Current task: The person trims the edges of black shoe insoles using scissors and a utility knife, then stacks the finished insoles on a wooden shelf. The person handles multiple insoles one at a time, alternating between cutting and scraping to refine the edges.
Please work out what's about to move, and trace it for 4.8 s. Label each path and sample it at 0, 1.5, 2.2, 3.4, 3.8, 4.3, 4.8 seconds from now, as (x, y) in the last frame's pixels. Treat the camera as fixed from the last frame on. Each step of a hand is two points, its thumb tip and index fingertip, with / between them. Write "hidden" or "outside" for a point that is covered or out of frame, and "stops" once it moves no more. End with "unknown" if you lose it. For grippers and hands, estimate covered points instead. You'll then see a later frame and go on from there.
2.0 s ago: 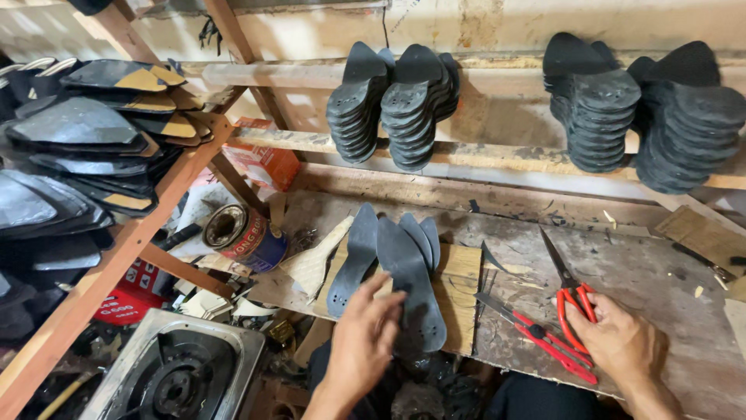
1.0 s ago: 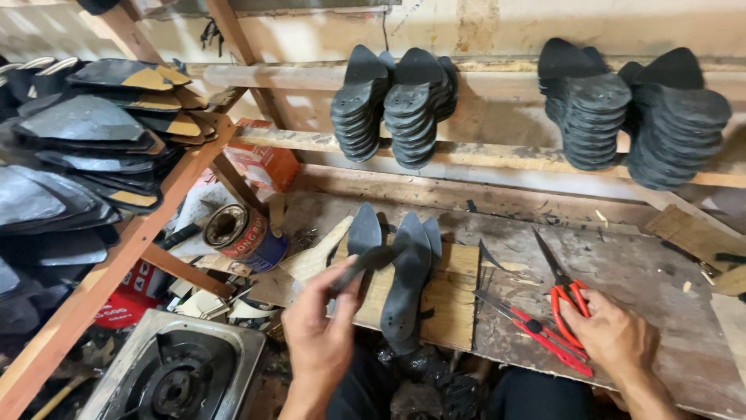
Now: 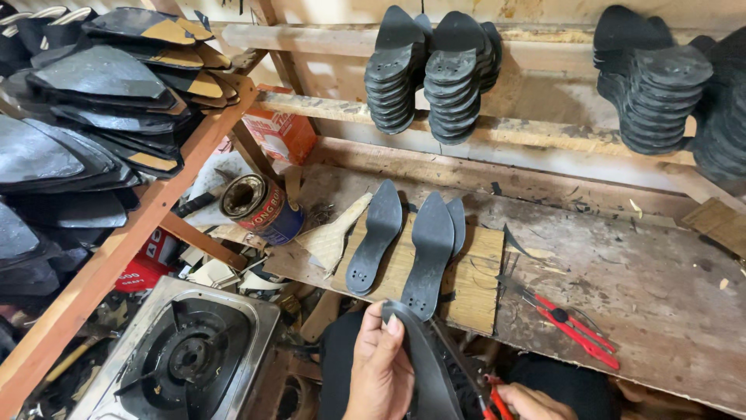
red-handled scissors: (484, 394) (492, 382) (507, 391) (604, 294) stops
red utility knife: (562, 318) (562, 318) (562, 318) (562, 318) (562, 318) (562, 318) (549, 309)
black shoe insole: (424, 367) (437, 389) (421, 392) (421, 380) (450, 376) (453, 381) (445, 373)
left hand: (395, 320)/(396, 305) (425, 352)/(421, 334) (428, 358)/(428, 343) (371, 288)/(408, 277) (365, 305)/(428, 308) (418, 360)/outside (441, 383)/(454, 350)
right hand: (498, 407)/(494, 390) (514, 417)/(510, 383) outside/(529, 400) (530, 374)/(532, 354) (501, 398)/(495, 373) (571, 313)/(588, 294) (538, 327)/(550, 300)

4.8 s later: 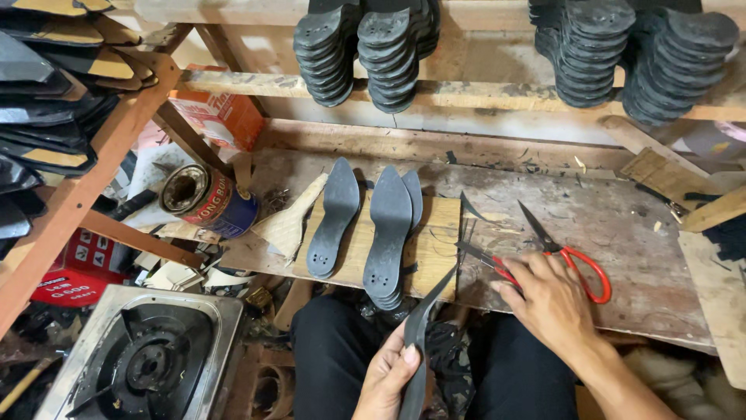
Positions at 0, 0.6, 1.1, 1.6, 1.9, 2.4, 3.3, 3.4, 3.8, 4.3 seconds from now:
red utility knife: (507, 271) (534, 273) (480, 327) (473, 341) (478, 342) (478, 333) (474, 319) (488, 315) (481, 331) (475, 329)
left hand: (413, 355)/(424, 321) (407, 342)/(416, 311) (415, 325)/(422, 296) (414, 329)/(426, 304) (416, 338)/(429, 306) (415, 341)/(427, 311) (415, 327)/(425, 300) (417, 333)/(423, 304) (417, 351)/(421, 315) (422, 345)/(427, 312)
right hand: (500, 288)/(509, 261) (530, 257)/(523, 235) (470, 342)/(468, 308) (458, 358)/(443, 323) (457, 356)/(444, 323) (453, 347)/(442, 310) (449, 322)/(445, 289) (473, 284)/(470, 260) (465, 337)/(461, 303) (459, 334)/(454, 301)

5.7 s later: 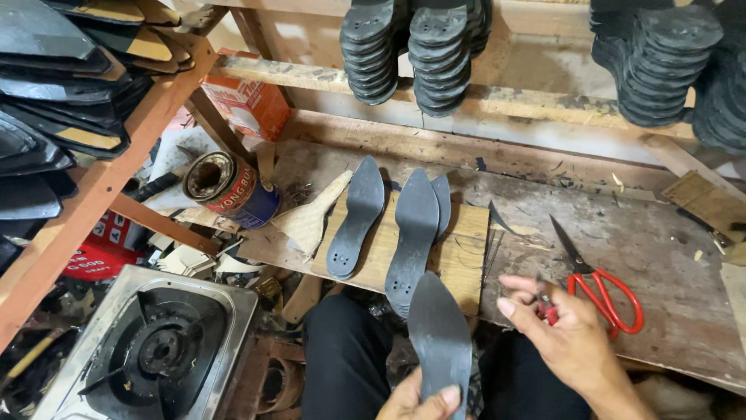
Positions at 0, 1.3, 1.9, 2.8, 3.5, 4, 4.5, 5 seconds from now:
red utility knife: (545, 310) (507, 375) (569, 296) (546, 305) (545, 301) (479, 368) (479, 386) hidden
black shoe insole: (443, 356) (448, 348) (464, 370) (362, 210) stops
black shoe insole: (413, 233) (413, 233) (413, 233) (413, 233) (390, 230) (401, 343) (420, 354) (423, 388)
left hand: (447, 385)/(460, 355) (444, 382)/(454, 339) (434, 393)/(451, 355) (368, 232)/(343, 214) (415, 289)/(367, 236) (411, 335)/(401, 315) (431, 353)/(419, 328) (432, 393)/(421, 357)
right hand: (506, 312)/(505, 286) (487, 373)/(482, 341) (541, 286)/(541, 269) (510, 289)/(516, 266) (505, 289)/(511, 264) (461, 360)/(457, 333) (463, 384)/(458, 357) (477, 378)/(474, 353)

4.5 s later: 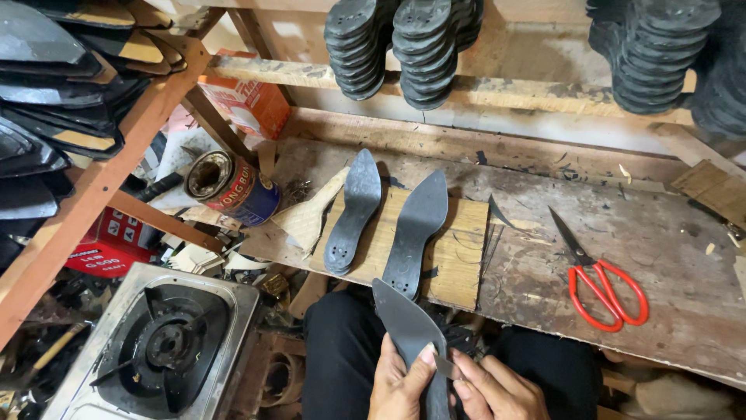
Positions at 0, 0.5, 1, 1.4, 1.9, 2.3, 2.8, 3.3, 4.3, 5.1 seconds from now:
red utility knife: (480, 383) hidden hidden hidden hidden (509, 406) (525, 376) (541, 344) (503, 409) outside
black shoe insole: (420, 350) (425, 384) (427, 402) (425, 402) (422, 399) (441, 403) (435, 404) (471, 393) (405, 338) (423, 367)
left hand: (431, 349)/(420, 323) (434, 389)/(424, 353) (443, 400)/(431, 366) (448, 401)/(435, 364) (451, 399)/(438, 360) (460, 400)/(445, 359) (467, 405)/(450, 361) (480, 417)/(468, 351) (388, 307)/(397, 278) (411, 333)/(416, 299)
right hand: (464, 380)/(458, 353) (479, 374)/(476, 349) (468, 415)/(462, 392) (466, 416)/(460, 393) (467, 402)/(461, 378) (509, 396)/(500, 381) outside/(480, 415) (516, 347)/(507, 306) (496, 419)/(484, 378) outside/(469, 397)

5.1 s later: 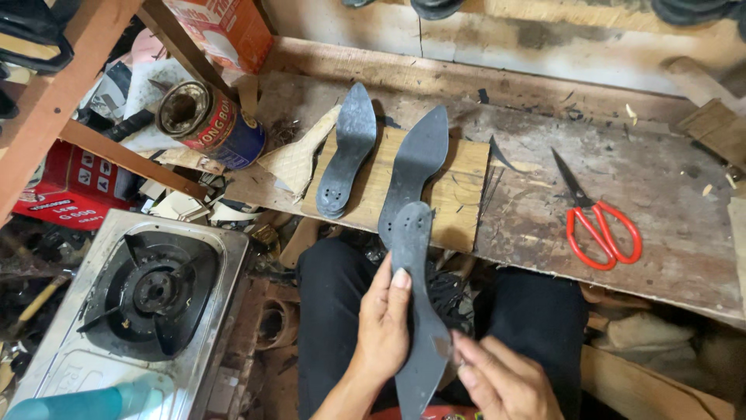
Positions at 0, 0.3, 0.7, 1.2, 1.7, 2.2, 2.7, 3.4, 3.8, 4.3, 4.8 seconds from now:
red utility knife: (480, 367) (483, 361) (483, 359) (502, 320) (518, 333) (521, 334) (509, 337) (519, 207) (514, 207) (517, 245) (520, 218)
black shoe insole: (417, 309) (426, 317) (431, 317) (442, 337) (448, 340) (403, 298) (389, 311) (454, 337) (394, 353) (402, 339) (392, 341)
left hand: (406, 277)/(410, 245) (412, 285)/(414, 252) (421, 290)/(424, 257) (434, 318)/(442, 286) (413, 321)/(453, 313) (436, 356)/(430, 299) (414, 328)/(412, 283) (395, 368)/(398, 345) (394, 361)/(383, 346) (396, 312)/(395, 299) (381, 310)/(382, 302)
right hand: (469, 365)/(461, 335) (472, 358)/(465, 329) (473, 352)/(465, 324) (488, 308)/(490, 279) (481, 335)/(481, 300) (493, 315)/(485, 304) (485, 327)/(469, 316) (503, 216)/(525, 176) (504, 216)/(511, 185) (500, 242)/(506, 215) (513, 221)/(522, 200)

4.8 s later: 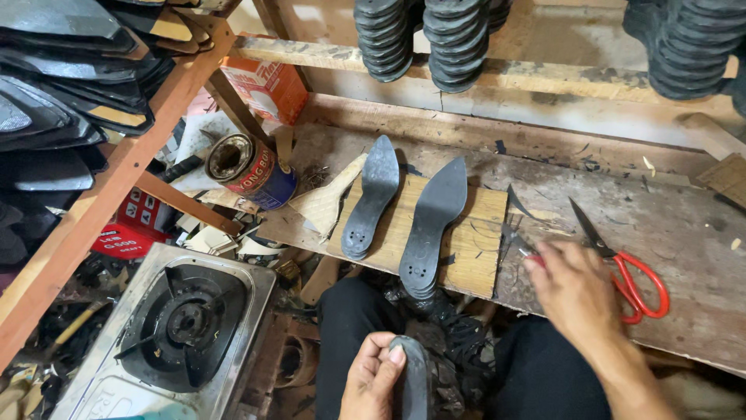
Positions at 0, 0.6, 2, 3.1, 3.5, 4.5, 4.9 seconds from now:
red-handled scissors: (608, 254) (615, 257) (574, 340) (606, 250) (602, 252) (591, 253) (589, 253)
red utility knife: (541, 264) (552, 276) stops
black shoe insole: (410, 385) (415, 372) (383, 348) (352, 197) (351, 183) (370, 191) (370, 191)
black shoe insole: (434, 222) (434, 222) (434, 222) (434, 222) (434, 222) (400, 212) (430, 301)
left hand: (400, 352)/(401, 344) (404, 344)/(404, 324) (381, 320)/(377, 302) (365, 231)/(349, 207) (357, 214)/(351, 196) (376, 260)/(384, 230) (399, 326)/(394, 312)
right hand: (533, 266)/(543, 245) (622, 289)/(638, 264) (555, 340)/(566, 332) (594, 268)/(609, 270) (591, 272)/(603, 269) (581, 273)/(598, 266) (585, 276)/(600, 265)

